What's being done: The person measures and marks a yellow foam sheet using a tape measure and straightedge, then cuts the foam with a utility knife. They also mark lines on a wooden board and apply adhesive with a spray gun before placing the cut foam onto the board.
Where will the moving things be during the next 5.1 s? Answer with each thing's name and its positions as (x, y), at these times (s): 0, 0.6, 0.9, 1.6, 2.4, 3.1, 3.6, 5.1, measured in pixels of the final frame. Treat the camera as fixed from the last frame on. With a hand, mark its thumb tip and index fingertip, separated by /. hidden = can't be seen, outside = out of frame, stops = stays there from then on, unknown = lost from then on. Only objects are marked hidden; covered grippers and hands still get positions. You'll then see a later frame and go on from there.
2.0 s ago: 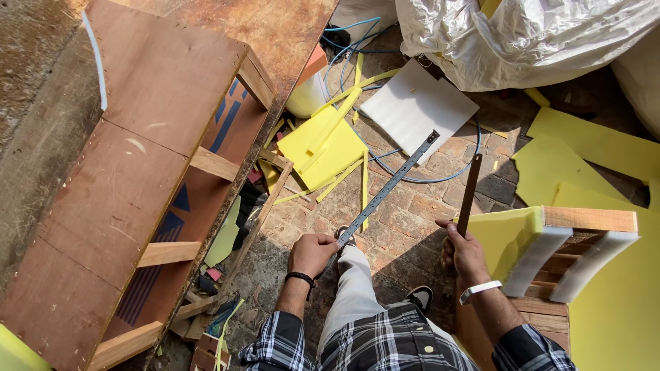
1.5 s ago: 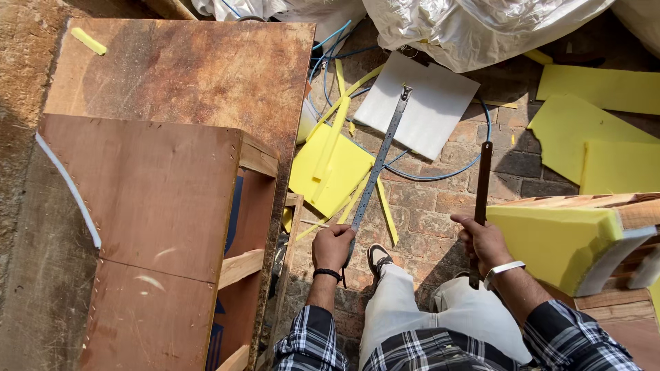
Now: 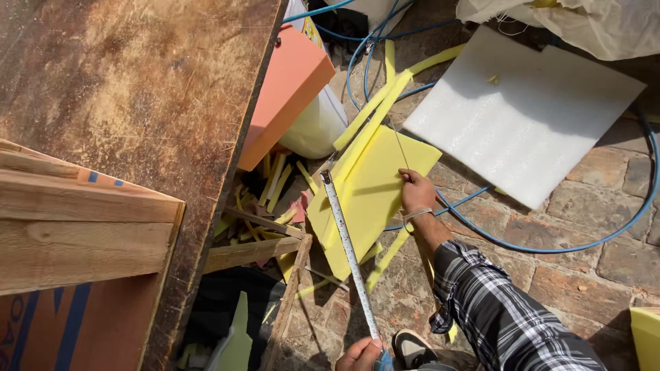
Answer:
blue tape measure: (354, 270) outside outside outside outside outside outside outside
long flat steel blade: (402, 153) hidden hidden outside outside outside outside outside
square yellow foam piece: (371, 196) hidden hidden outside outside outside outside outside
left hand: (377, 343)/(378, 340) outside outside outside outside outside outside outside
right hand: (408, 172)/(403, 167) outside unknown

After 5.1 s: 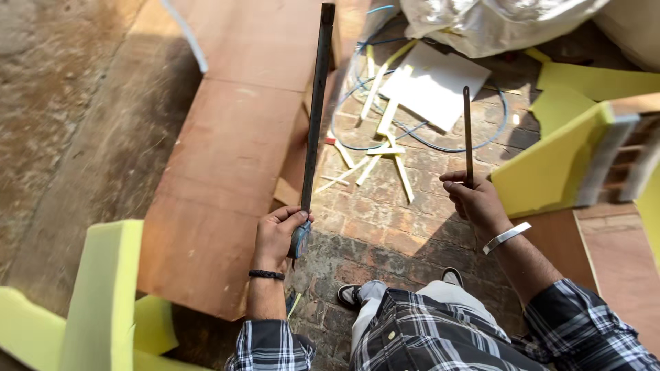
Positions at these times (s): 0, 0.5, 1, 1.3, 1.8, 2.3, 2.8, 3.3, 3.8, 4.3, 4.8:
blue tape measure: (311, 155) (550, 91) (635, 116) (578, 132) (585, 133) outside outside outside outside outside outside
long flat steel blade: (469, 155) outside outside outside outside outside outside outside outside outside outside
left hand: (303, 211)/(309, 210) (516, 144)/(515, 144) (585, 157)/(583, 161) (550, 165)/(546, 167) (559, 167)/(555, 168) outside outside outside outside stops
right hand: (447, 185)/(441, 181) outside/(659, 197) outside outside outside outside outside outside outside outside outside

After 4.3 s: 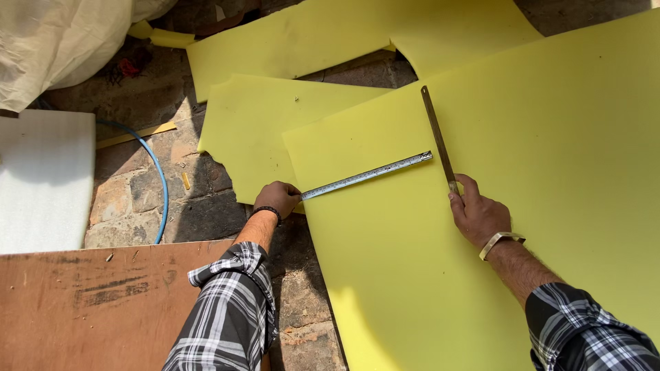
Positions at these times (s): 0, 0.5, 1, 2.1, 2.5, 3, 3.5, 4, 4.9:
blue tape measure: (361, 178) (361, 167) (359, 164) (356, 182) (354, 180) (357, 170) (353, 170) (350, 163) (277, 209)
long flat steel blade: (439, 142) (418, 117) (439, 93) (400, 139) (392, 131) (428, 125) (421, 117) (416, 121) (473, 239)
left hand: (298, 198)/(297, 196) (301, 194)/(299, 193) (302, 191)/(300, 190) (289, 197)/(288, 194) (289, 198)/(290, 194) (288, 194)/(288, 193) (286, 192)/(286, 191) (288, 190)/(286, 189) (267, 210)/(263, 210)
right hand: (451, 197)/(459, 178) (435, 164)/(437, 142) (443, 154)/(454, 134) (427, 171)/(433, 171) (420, 163)/(426, 163) (436, 163)/(435, 158) (436, 166)/(441, 145) (437, 173)/(438, 153) outside

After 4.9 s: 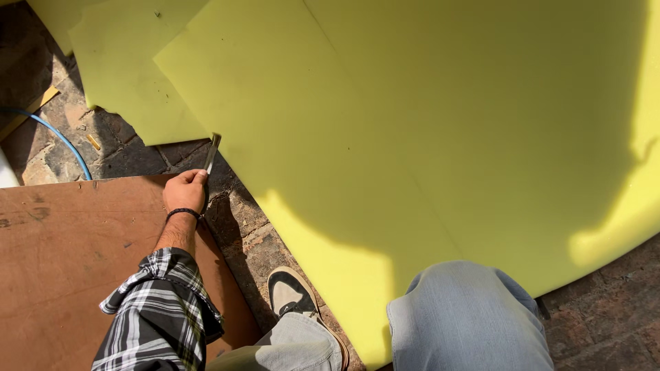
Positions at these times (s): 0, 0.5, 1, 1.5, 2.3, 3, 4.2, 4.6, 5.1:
blue tape measure: (209, 163) hidden hidden hidden hidden (205, 260) hidden hidden hidden
long flat steel blade: (396, 131) (445, 191) (338, 56) (303, 39) (303, 39) (372, 159) (324, 358) outside outside
large yellow foam sheet: (433, 144) (413, 143) (380, 130) (394, 96) (383, 82) (398, 210) stops
long rectangular yellow foam piece: hidden hidden hidden hidden hidden (256, 174) outside hidden hidden
left hand: (202, 168)/(201, 170) (244, 194)/(209, 195) (210, 175)/(209, 180) (193, 127)/(201, 135) (206, 129)/(204, 141) (172, 158)/(185, 164) outside outside unknown
right hand: (463, 271)/(466, 253) (442, 241)/(444, 233) (362, 100)/(362, 97) (341, 66)/(343, 63) (334, 78)/(328, 54) (392, 192)/(386, 170) outside outside outside

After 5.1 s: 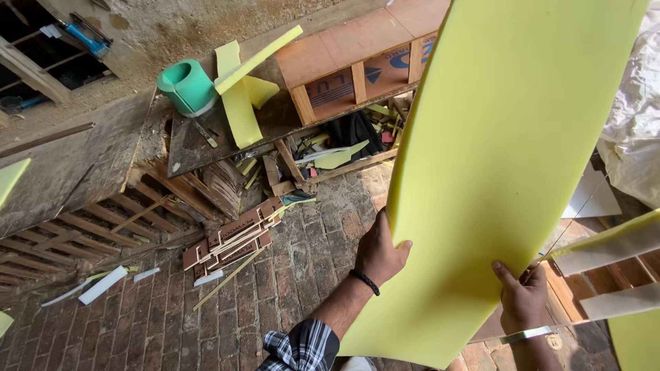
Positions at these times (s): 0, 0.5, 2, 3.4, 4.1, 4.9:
long flat steel blade: (562, 232) (475, 118) outside (392, 20) (390, 18) (388, 17)
long rectangular yellow foam piece: (500, 180) (403, 98) outside (455, 11) stops
left hand: (409, 241)/(389, 207) (338, 165)/(318, 141) outside (432, 26)/(431, 25) (378, 46)/(379, 46) (363, 24)/(362, 23)
right hand: (500, 264)/(515, 259) (428, 167)/(439, 169) outside (423, 31)/(418, 33) (413, 32)/(412, 32) (408, 26)/(409, 27)

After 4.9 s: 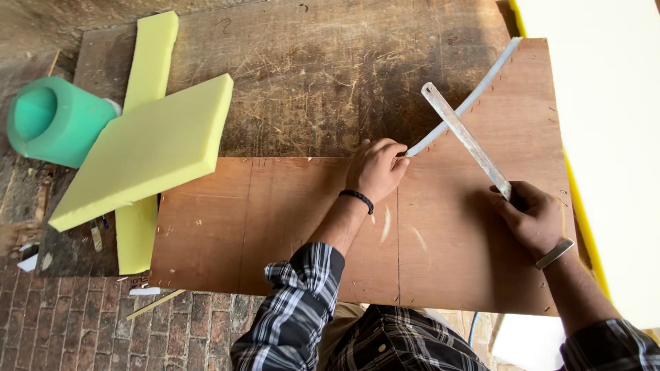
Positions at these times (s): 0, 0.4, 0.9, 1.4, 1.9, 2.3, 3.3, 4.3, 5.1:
long flat steel blade: (467, 141) (482, 130) (487, 127) (481, 121) (473, 129) (468, 201) (407, 201) (412, 207) (416, 199)
left hand: (406, 162)/(405, 154) (403, 165)/(406, 137) (394, 168)/(402, 136) (390, 161)/(393, 130) (381, 261)/(358, 237) (389, 257)/(370, 238) (382, 262)/(371, 245) stops
right hand: (495, 201)/(499, 191) (499, 194)/(502, 186) (502, 193)/(507, 189) (499, 188)/(508, 188) (502, 191)/(509, 189) (467, 245)/(461, 227) (406, 252)/(413, 220) (412, 253)/(417, 222) (416, 256)/(425, 226)

